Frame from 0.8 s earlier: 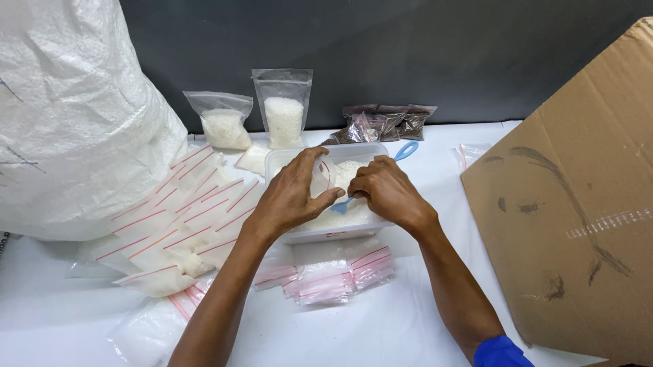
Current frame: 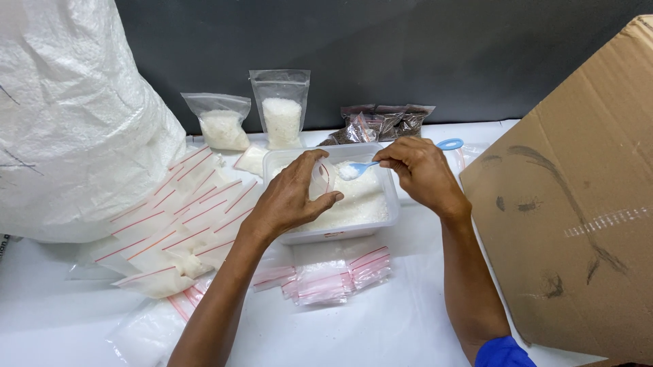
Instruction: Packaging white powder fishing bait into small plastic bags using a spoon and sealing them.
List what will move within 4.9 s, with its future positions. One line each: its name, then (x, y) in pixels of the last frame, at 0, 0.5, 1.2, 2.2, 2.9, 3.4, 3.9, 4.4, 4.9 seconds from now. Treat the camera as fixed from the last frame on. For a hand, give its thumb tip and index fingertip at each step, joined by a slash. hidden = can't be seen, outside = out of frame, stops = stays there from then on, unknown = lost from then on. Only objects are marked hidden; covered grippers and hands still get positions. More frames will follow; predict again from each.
light blue plastic spoon: (398, 158) (404, 151) (380, 177) (398, 153) (381, 176) (389, 169) (395, 163) (407, 156) (378, 180)
right hand: (378, 160)/(375, 162) (379, 157)/(376, 157) (361, 190)/(358, 193) (375, 160)/(370, 156) (358, 189)/(357, 193) (370, 181)/(366, 183) (371, 167)/(366, 166) (380, 166)/(377, 168) (357, 196)/(354, 200)

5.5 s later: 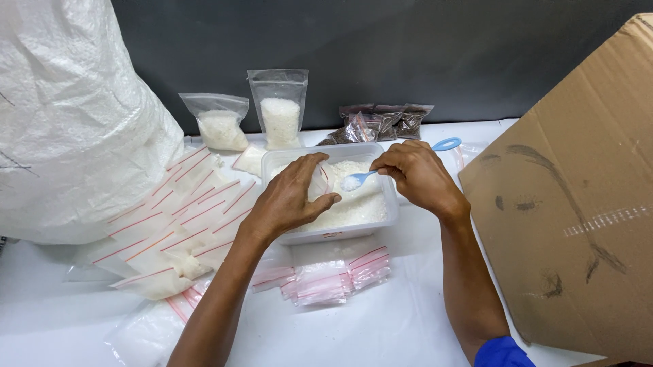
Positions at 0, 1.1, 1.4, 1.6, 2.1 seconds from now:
light blue plastic spoon: (400, 163) (376, 176) (378, 175) (379, 173) (401, 160)
right hand: (377, 169)/(374, 171) (356, 185)/(351, 189) (360, 186)/(354, 193) (359, 185)/(354, 188) (378, 166)/(377, 168)

